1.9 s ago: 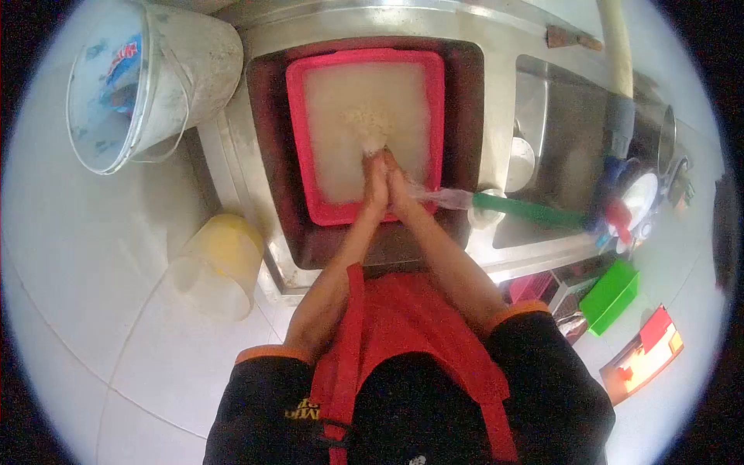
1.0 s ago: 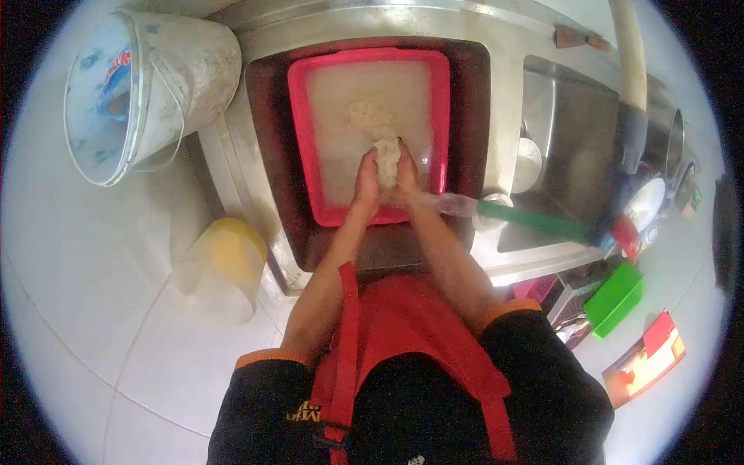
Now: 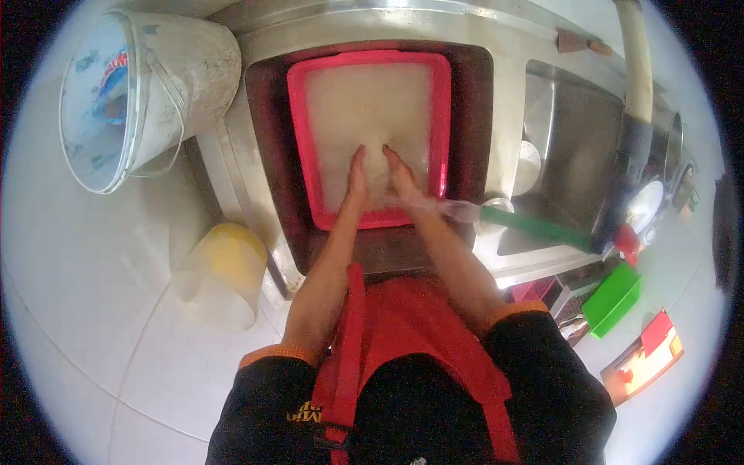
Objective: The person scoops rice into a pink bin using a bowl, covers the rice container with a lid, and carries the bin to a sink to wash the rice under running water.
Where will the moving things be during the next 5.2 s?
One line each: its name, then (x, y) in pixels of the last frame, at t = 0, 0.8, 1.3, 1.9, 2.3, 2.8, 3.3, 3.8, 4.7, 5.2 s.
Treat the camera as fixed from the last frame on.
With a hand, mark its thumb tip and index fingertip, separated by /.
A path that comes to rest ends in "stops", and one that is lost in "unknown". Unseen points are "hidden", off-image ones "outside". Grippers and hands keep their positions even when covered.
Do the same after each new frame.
left hand: (360, 145)/(366, 145) (334, 161)/(323, 169) (387, 164)/(374, 157) (373, 159)/(352, 148) (367, 145)/(351, 148) (368, 165)/(355, 153) (367, 153)/(354, 151) (354, 160)/(332, 152) (364, 154)/(343, 148) (375, 150)/(364, 139)
right hand: (393, 143)/(384, 142) (405, 159)/(409, 157) (394, 156)/(382, 153) (397, 155)/(401, 144) (388, 144)/(386, 145) (394, 157)/(399, 149) (383, 146)/(376, 145) (390, 156)/(401, 143) (392, 154)/(403, 137) (379, 147)/(375, 145)

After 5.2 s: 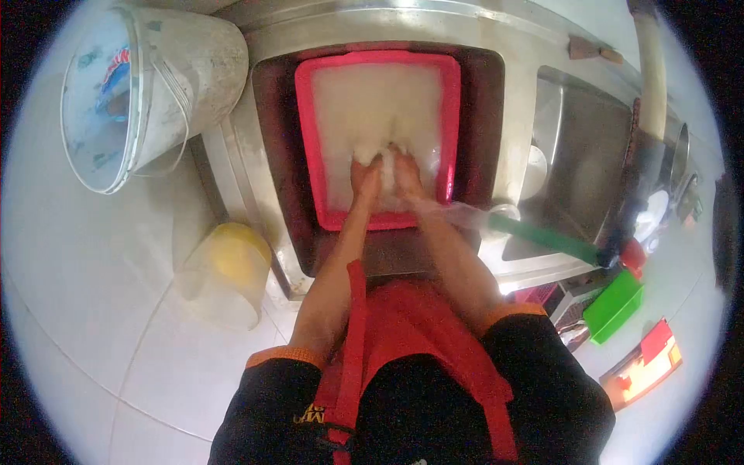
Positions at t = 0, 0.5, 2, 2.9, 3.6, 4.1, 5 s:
wet white rice: (379, 153) (381, 159) (382, 164) (383, 167) (387, 167) (378, 163) (380, 143)
left hand: (383, 151)/(372, 140) (358, 160)/(340, 161) (375, 158)/(360, 154) (375, 166)/(354, 154) (385, 165)/(372, 154) (364, 162)/(360, 162) (379, 161)/(396, 162)
right hand: (386, 148)/(382, 146) (405, 156)/(415, 146) (396, 154)/(396, 145) (396, 159)/(405, 147) (390, 168)/(399, 155) (394, 156)/(392, 153) (413, 166)/(406, 159)

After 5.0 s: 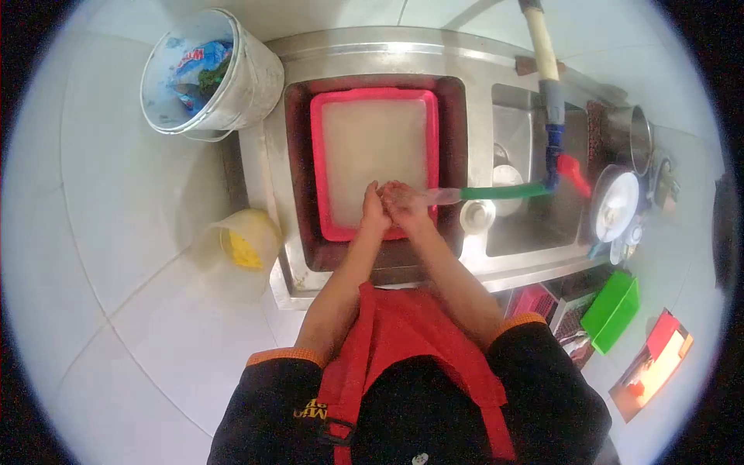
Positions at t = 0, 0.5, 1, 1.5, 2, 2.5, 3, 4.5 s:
wet white rice: (374, 156) (374, 156) (374, 156) (374, 156) (374, 156) (375, 172) (382, 163) (381, 168)
left hand: (374, 178)/(388, 179) (383, 178)/(388, 185) (363, 183)/(366, 190) (357, 184)/(363, 188) (341, 181)/(335, 192) (362, 175)/(372, 177) (384, 163)/(389, 160) (361, 176)/(348, 175)
right hand: (402, 179)/(396, 175) (432, 215)/(429, 204) (589, 193)/(581, 177) (585, 166)/(573, 152) (401, 195)/(404, 189) (388, 166)/(380, 177) (394, 166)/(384, 168) (404, 169)/(413, 166)

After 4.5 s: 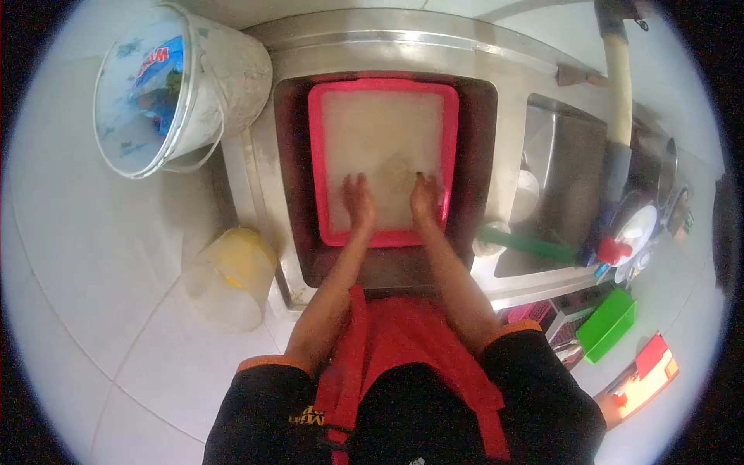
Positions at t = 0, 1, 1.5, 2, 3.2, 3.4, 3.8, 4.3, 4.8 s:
wet white rice: (389, 172) (385, 182) (391, 189) (389, 167) (385, 164) (380, 160) (388, 163) (385, 155) (390, 155)
left hand: (366, 177)/(351, 171) (355, 178)/(340, 181) (378, 184)/(382, 184) (374, 164)/(360, 159) (363, 145)/(347, 147) (336, 136)/(328, 137) (374, 159)/(376, 156) (361, 139)/(348, 142) (372, 150)/(375, 146)
right hand: (414, 170)/(424, 166) (412, 179)/(415, 174) (399, 177)/(387, 180) (409, 159)/(407, 153) (405, 156)/(406, 144) (412, 142)/(412, 144) (397, 155)/(392, 157) (406, 138)/(414, 130) (402, 141)/(386, 143)

